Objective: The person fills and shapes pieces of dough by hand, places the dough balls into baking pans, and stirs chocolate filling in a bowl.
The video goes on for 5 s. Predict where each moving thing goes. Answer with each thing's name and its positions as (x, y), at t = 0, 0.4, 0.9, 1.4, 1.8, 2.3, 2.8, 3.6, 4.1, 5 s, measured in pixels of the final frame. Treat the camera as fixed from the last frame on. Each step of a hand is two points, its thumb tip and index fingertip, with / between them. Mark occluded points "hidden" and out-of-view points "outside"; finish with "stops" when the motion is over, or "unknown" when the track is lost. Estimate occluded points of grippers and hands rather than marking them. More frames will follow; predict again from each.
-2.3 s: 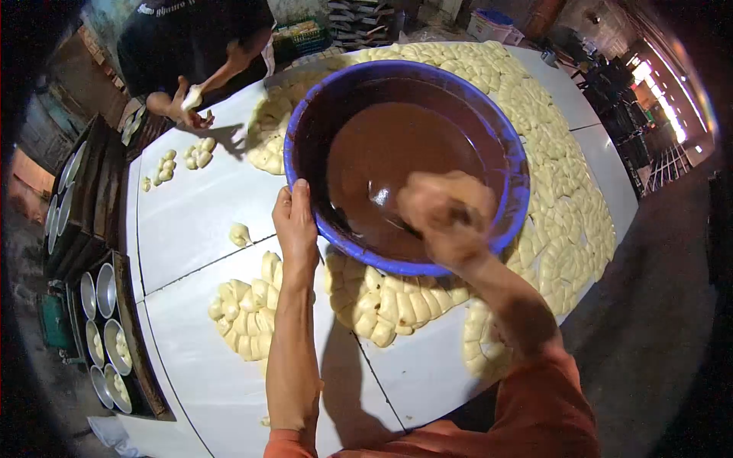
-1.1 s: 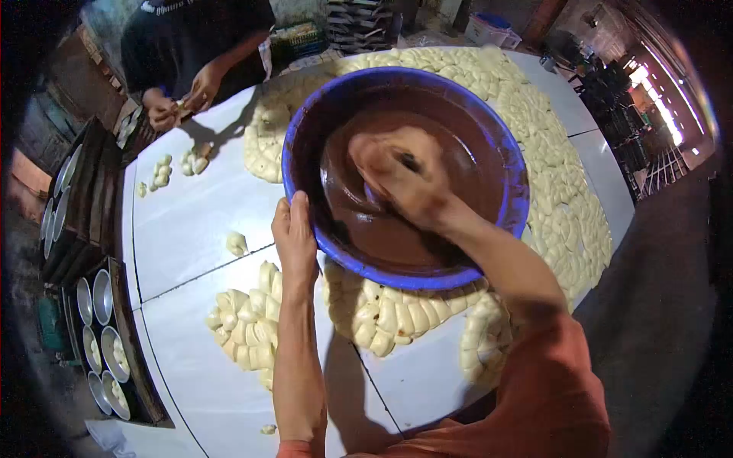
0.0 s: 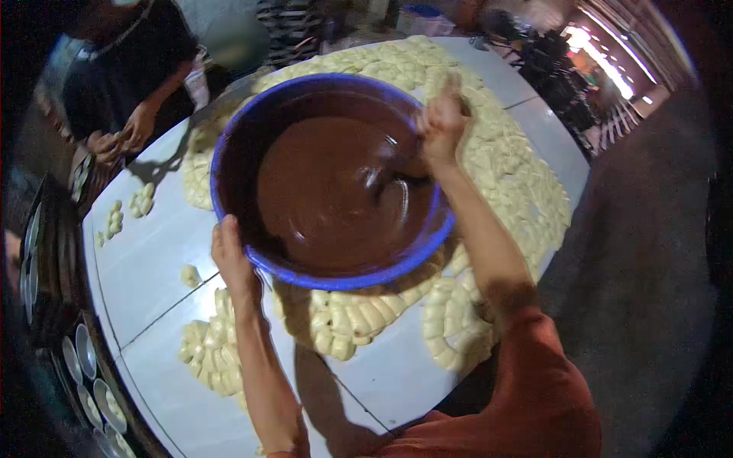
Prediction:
long dark stirring spoon: (403, 164) (414, 164) (390, 133) (376, 127) (418, 157) (363, 171) (368, 144) (417, 180) (282, 144) (438, 201)
left hand: (229, 216)/(241, 222) (229, 215)/(243, 219) (230, 217)/(242, 221) (228, 214)/(237, 233) (227, 218)/(241, 228) (226, 215)/(238, 230) (227, 216)/(239, 227) (227, 215)/(237, 235) (228, 215)/(235, 237) (337, 371)/(335, 363)
right hand: (446, 86)/(426, 110) (466, 76)/(451, 120) (426, 50)/(412, 88) (412, 53)/(394, 78) (478, 83)/(464, 119) (396, 85)/(377, 121) (397, 80)/(387, 123) (469, 121)/(455, 165) (276, 64)/(283, 102) (509, 146)/(490, 156)

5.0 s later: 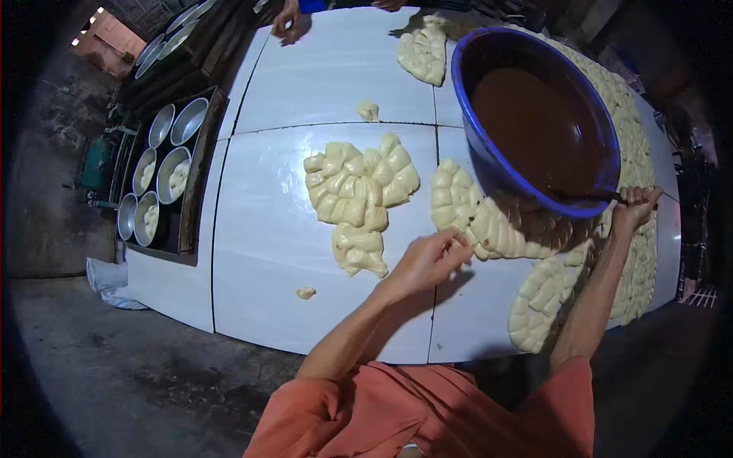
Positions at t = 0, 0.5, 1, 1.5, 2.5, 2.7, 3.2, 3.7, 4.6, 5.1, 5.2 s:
long dark stirring spoon: (593, 195) (592, 178) stops
small pale dough piece: (377, 218) (377, 218) (411, 182) (418, 198) (454, 215) (451, 234) (513, 235) (544, 162) (460, 211) (339, 238) (328, 238)
left hand: (469, 251)/(463, 248) (359, 213)/(353, 209) (388, 175)/(393, 159) (399, 174)/(406, 169) (418, 220)/(426, 182) (444, 242)/(444, 215) (510, 263)/(512, 199) (471, 232)/(473, 220) (427, 206)/(450, 207) (340, 241)/(347, 229) (327, 240)/(335, 230)
right hand: (657, 192)/(642, 191) (432, 194)/(439, 188) (429, 177)/(433, 172) (429, 199)/(437, 190) (469, 228)/(466, 198) (458, 235)/(456, 218) (501, 254)/(513, 231) (542, 150)/(540, 151) (473, 177)/(467, 178) (346, 249)/(347, 234) (334, 248)/(333, 234)

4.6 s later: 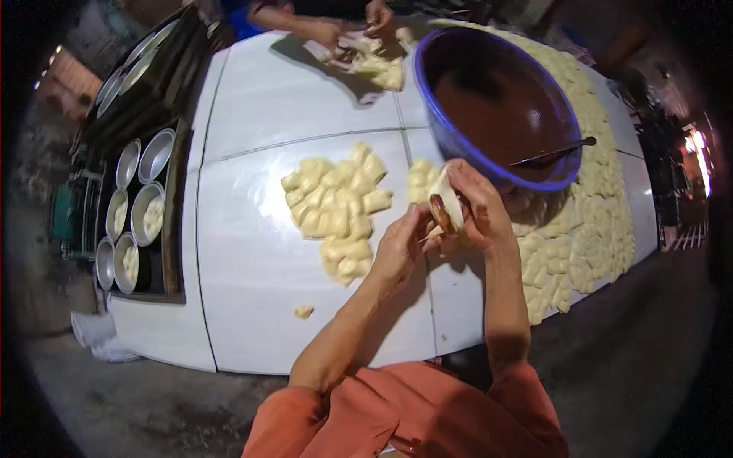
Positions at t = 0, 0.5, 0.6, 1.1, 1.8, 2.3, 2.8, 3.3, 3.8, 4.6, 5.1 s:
small pale dough piece: (447, 204) (343, 246) (333, 248) (305, 271) (265, 275) (265, 277) (262, 268) stops
small pale dough piece: (377, 202) (377, 202) (377, 202) (377, 202) (377, 202) (377, 202) (377, 202) (395, 211) (399, 216) (434, 214) (458, 229)
left hand: (414, 205)/(434, 203) (334, 253)/(337, 241) (321, 255)/(326, 244) (287, 279)/(295, 265) (263, 279)/(260, 267) (247, 275)/(253, 270) (262, 250)/(243, 234) (361, 216)/(362, 186) (379, 222)/(384, 184) (401, 239)/(402, 186) (459, 248)/(439, 187)
right hand: (454, 171)/(448, 173) (342, 260)/(340, 245) (330, 262)/(326, 248) (294, 283)/(294, 269) (282, 282)/(284, 274) (272, 281)/(275, 278) (373, 213)/(371, 191) (397, 199)/(399, 193) (397, 209)/(399, 202) (442, 222)/(436, 199) (458, 235)/(466, 220)

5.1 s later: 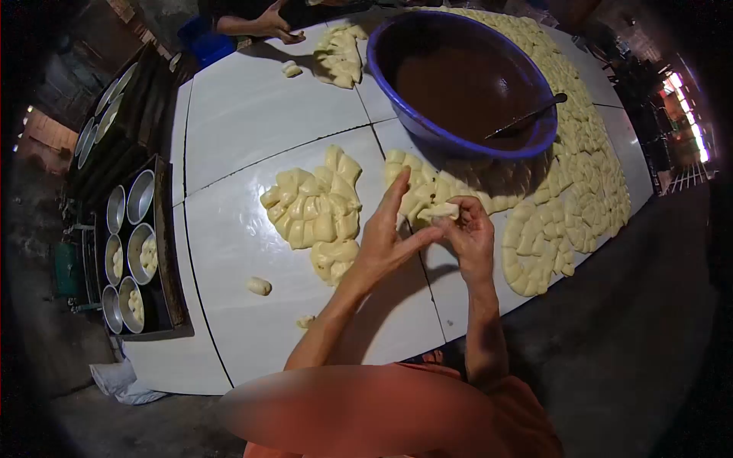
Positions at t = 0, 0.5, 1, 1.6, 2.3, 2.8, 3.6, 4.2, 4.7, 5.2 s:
small pale dough piece: (440, 213) (489, 132) (464, 128) (394, 206) (287, 264) (283, 294) (260, 300) stops
small pale dough piece: hidden hidden hidden hidden hidden hidden hidden (341, 254) (367, 263) (390, 263)
left hand: (440, 232)/(410, 175) (473, 210)/(434, 167) (433, 203)/(429, 194) (369, 208)/(383, 203) (271, 250)/(281, 245) (271, 294)/(281, 286) (251, 306)/(250, 297) (308, 258)/(309, 245) (339, 266)/(347, 238) (354, 273)/(353, 251)
right hand: (439, 219)/(446, 202) (499, 118)/(495, 115) (464, 129)/(463, 126) (402, 191)/(395, 182) (286, 277)/(275, 256) (279, 286)/(283, 280) (258, 293)/(262, 284) (339, 259)/(353, 252) (358, 269)/(371, 257) (384, 265)/(389, 261)

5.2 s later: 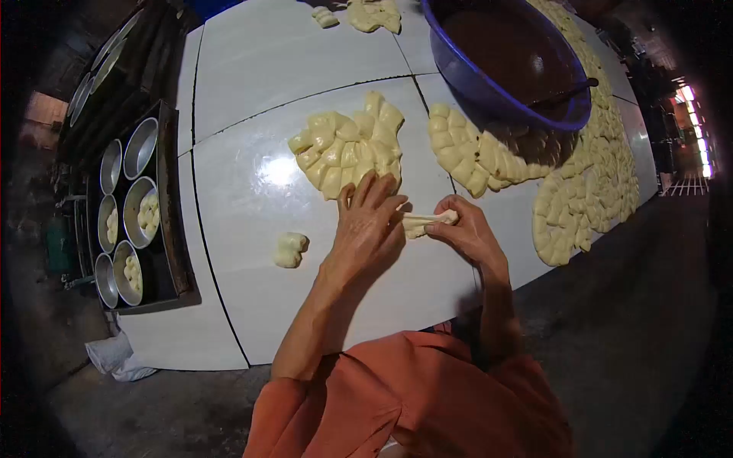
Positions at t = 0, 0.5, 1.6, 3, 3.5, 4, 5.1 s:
small pale dough piece: (436, 219) (441, 218) (533, 179) (451, 160) (323, 210) (309, 234) (253, 246)
left hand: (400, 228)/(401, 203) (428, 238)/(427, 206) (552, 187)/(522, 126) (424, 160)/(436, 157) (319, 211)/(312, 199) (299, 227)/(305, 215) (221, 264)/(223, 251)
right hand: (432, 220)/(434, 217) (432, 224)/(433, 217) (526, 181)/(534, 169) (459, 126)/(453, 130) (329, 217)/(325, 205) (320, 250)/(304, 227) (256, 242)/(250, 226)

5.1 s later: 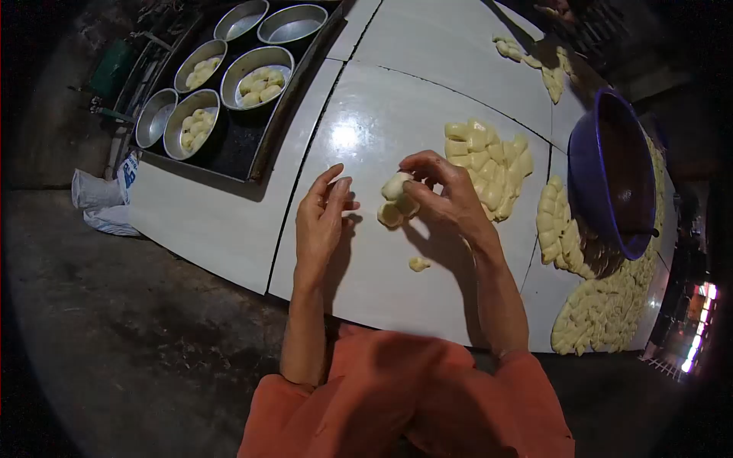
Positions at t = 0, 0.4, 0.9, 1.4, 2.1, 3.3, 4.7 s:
small pale dough piece: hidden hidden (498, 247) (518, 253) (521, 254) (590, 280) (573, 221)
left hand: (345, 180)/(341, 170) (388, 197)/(379, 181) (424, 208)/(416, 178) (476, 260)/(508, 226) (490, 255)/(500, 241) (574, 289)/(580, 231) (545, 211)/(545, 215)
right hand: (406, 185)/(402, 168) (425, 199)/(419, 191) (488, 255)/(506, 240) (501, 253)/(511, 244) (505, 252)/(504, 250) (564, 276)/(573, 261) (576, 217)/(570, 204)

